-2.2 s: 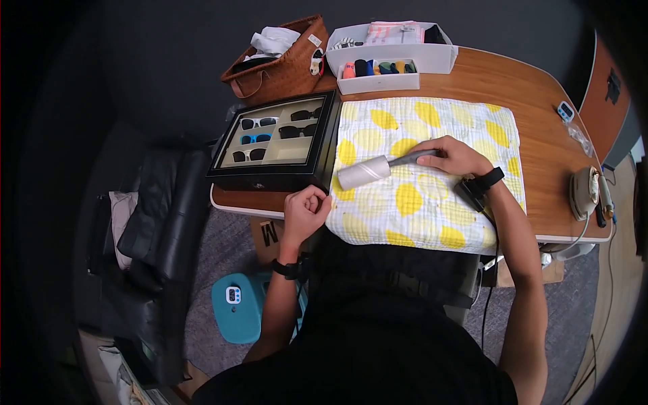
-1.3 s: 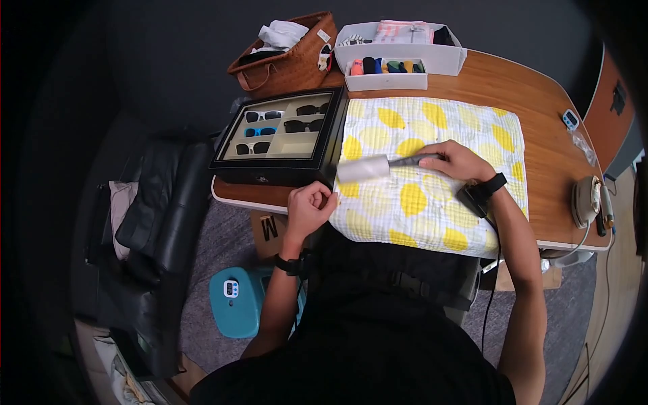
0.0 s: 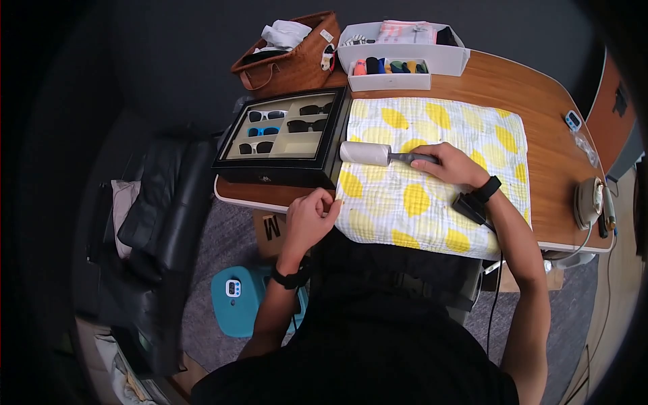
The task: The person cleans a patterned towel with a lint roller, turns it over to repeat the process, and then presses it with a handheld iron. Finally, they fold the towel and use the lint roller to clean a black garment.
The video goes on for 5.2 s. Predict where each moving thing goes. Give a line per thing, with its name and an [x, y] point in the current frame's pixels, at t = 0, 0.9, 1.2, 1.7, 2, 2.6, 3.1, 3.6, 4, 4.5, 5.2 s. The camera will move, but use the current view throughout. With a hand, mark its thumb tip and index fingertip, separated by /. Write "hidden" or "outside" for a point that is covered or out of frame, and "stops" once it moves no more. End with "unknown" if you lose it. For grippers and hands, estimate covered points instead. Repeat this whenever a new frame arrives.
lint roller with gray handle: [385, 156] [388, 160] [384, 166] [378, 198] [380, 205] [379, 190] [379, 198] [381, 214] [383, 229] [382, 229] [373, 217]
left hand: [338, 201]/[326, 206] [335, 222]/[337, 226] [341, 231]/[348, 230] [344, 232]/[351, 231] [335, 238]/[342, 237] [340, 247]/[349, 237] [344, 252]/[352, 240] [342, 253]/[350, 240] [342, 254]/[351, 243] [331, 250]/[344, 241] [331, 243]/[343, 234]
right hand: [415, 171]/[411, 163] [421, 171]/[419, 164] [419, 181]/[416, 171] [415, 198]/[410, 191] [415, 198]/[410, 190] [417, 196]/[414, 189] [416, 200]/[411, 192] [417, 202]/[410, 193] [411, 214]/[412, 201] [412, 219]/[396, 204] [411, 219]/[396, 210]

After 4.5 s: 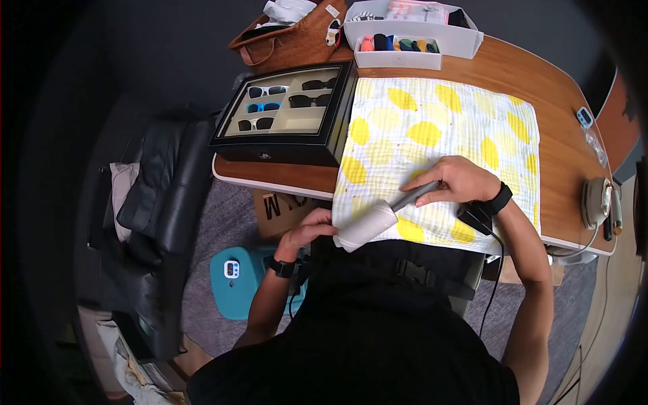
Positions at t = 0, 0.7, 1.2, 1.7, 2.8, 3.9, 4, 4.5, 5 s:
lint roller with gray handle: [387, 213] [378, 200] [390, 220] [434, 98] [430, 78] [420, 84] [417, 92] [425, 105] [423, 90]
left hand: [332, 232]/[346, 223] [333, 225]/[345, 215] [331, 229]/[346, 221] [338, 220]/[336, 216] [376, 187]/[383, 166] [378, 189]/[383, 166] unknown
right hand: [419, 203]/[403, 187] [418, 203]/[403, 193] [422, 205]/[409, 198] [462, 118]/[462, 115] [455, 92]/[450, 85] [449, 101]/[447, 97] [450, 102]/[448, 98] [456, 108]/[452, 107] [455, 110]/[453, 109]

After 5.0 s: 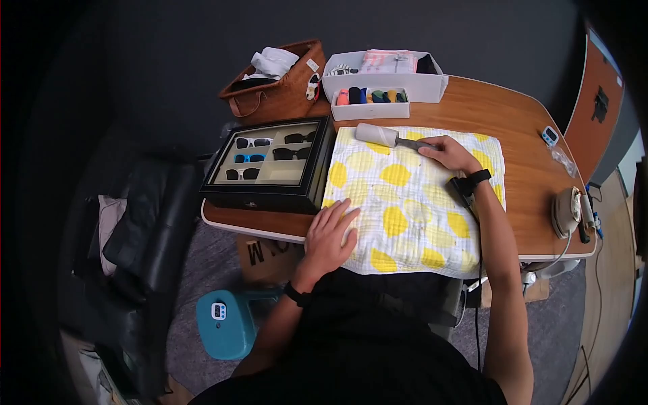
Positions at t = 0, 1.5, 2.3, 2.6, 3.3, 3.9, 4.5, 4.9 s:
lint roller with gray handle: [392, 139] [395, 170] [393, 160] [395, 194] [400, 183] [399, 185] [397, 254] [428, 176]
left hand: [354, 231]/[357, 211] [354, 231]/[357, 211] [354, 232]/[354, 215] [354, 231]/[346, 215] [351, 229]/[343, 199] [346, 226]/[345, 204] [338, 223]/[345, 205] [338, 222]/[348, 210]
right hand: [421, 155]/[419, 153] [422, 165]/[424, 166] [416, 179]/[414, 171] [419, 186]/[414, 179] [424, 185]/[419, 177] [428, 198]/[423, 191] [422, 235]/[409, 226] [449, 174]/[443, 168]

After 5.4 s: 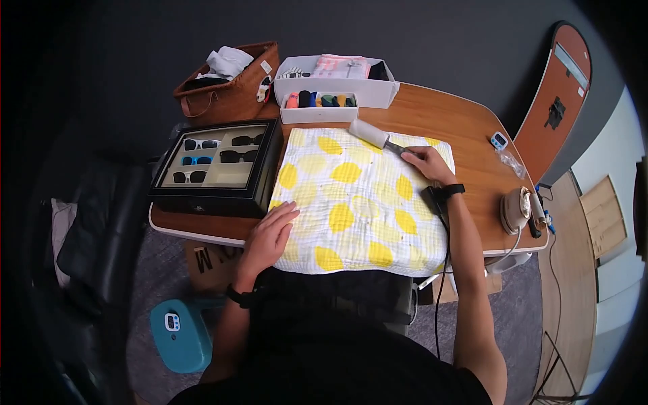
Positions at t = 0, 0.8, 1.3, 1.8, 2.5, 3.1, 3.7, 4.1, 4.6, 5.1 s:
lint roller with gray handle: [382, 141] [383, 220] [381, 255] [401, 155] [401, 157] [426, 144] [385, 166] [397, 178] [383, 213] [391, 227]
left hand: [290, 226]/[296, 214] [290, 226]/[296, 213] [290, 226]/[296, 213] [291, 226]/[298, 214] [292, 227]/[298, 213] [363, 176]/[356, 149] [361, 176]/[353, 148] [359, 174]/[352, 149] [353, 170]/[353, 149] [354, 170]/[353, 149]
right hand: [404, 158]/[403, 156] [412, 217]/[407, 208] [410, 237]/[407, 227] [423, 176]/[430, 176] [424, 174]/[427, 173] [429, 166]/[437, 172] [406, 187]/[420, 195] [403, 209]/[419, 217] [403, 243]/[419, 245] [416, 253]/[432, 255]

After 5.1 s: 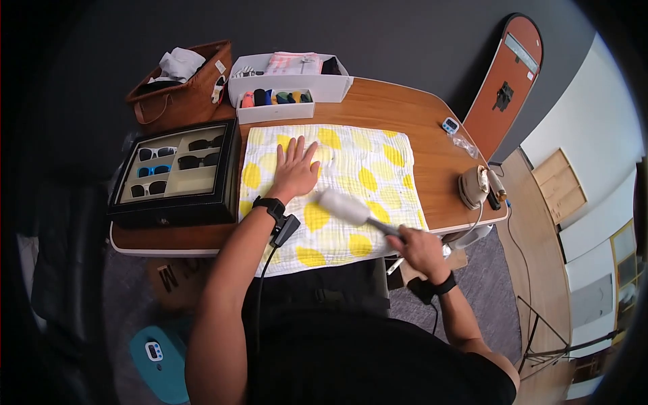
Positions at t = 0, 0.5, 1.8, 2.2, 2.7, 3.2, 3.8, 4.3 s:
lint roller with gray handle: [361, 216] [378, 207] [429, 193] [411, 163] [424, 190] [395, 211] [382, 222] [367, 216]
white towel with yellow lemon pattern: [330, 195] [333, 195] [342, 169] stops
left hand: [317, 164]/[313, 144] [324, 172]/[328, 154] [349, 214]/[335, 181] [353, 216]/[325, 178] [352, 216]/[325, 178] unknown
right hand: [390, 237]/[404, 236] [398, 237]/[411, 249] [422, 220]/[430, 215] [410, 187]/[418, 187] [419, 216]/[425, 211] [413, 244]/[418, 230] [410, 245]/[418, 240] [401, 229]/[409, 226]

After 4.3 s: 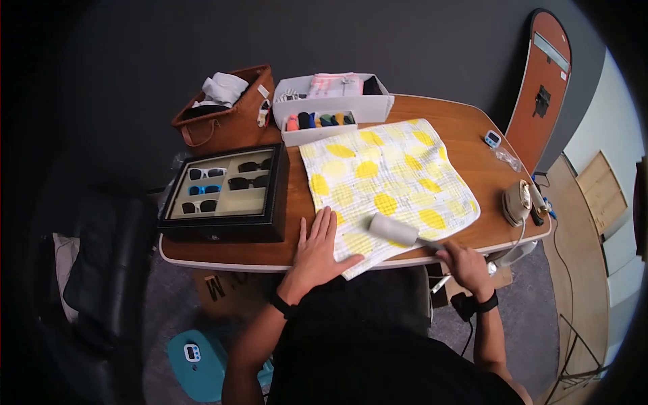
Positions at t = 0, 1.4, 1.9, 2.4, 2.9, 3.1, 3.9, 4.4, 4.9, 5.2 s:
lint roller with gray handle: [410, 237] [358, 199] [346, 179] [352, 194] [353, 195] [353, 195] [395, 140] [376, 142] [359, 160] [389, 143]
left hand: [361, 259]/[330, 212] [354, 256]/[309, 204] [355, 258]/[317, 204] [353, 259]/[330, 216] [353, 258]/[332, 216] unknown
right hand: [442, 249]/[450, 246] [386, 188]/[379, 186] [377, 180]/[373, 179] [382, 187]/[380, 190] [383, 188]/[376, 182] [382, 189]/[376, 182] [410, 157]/[416, 161] [384, 169]/[392, 173] [390, 171]/[403, 174] [414, 159]/[427, 162]

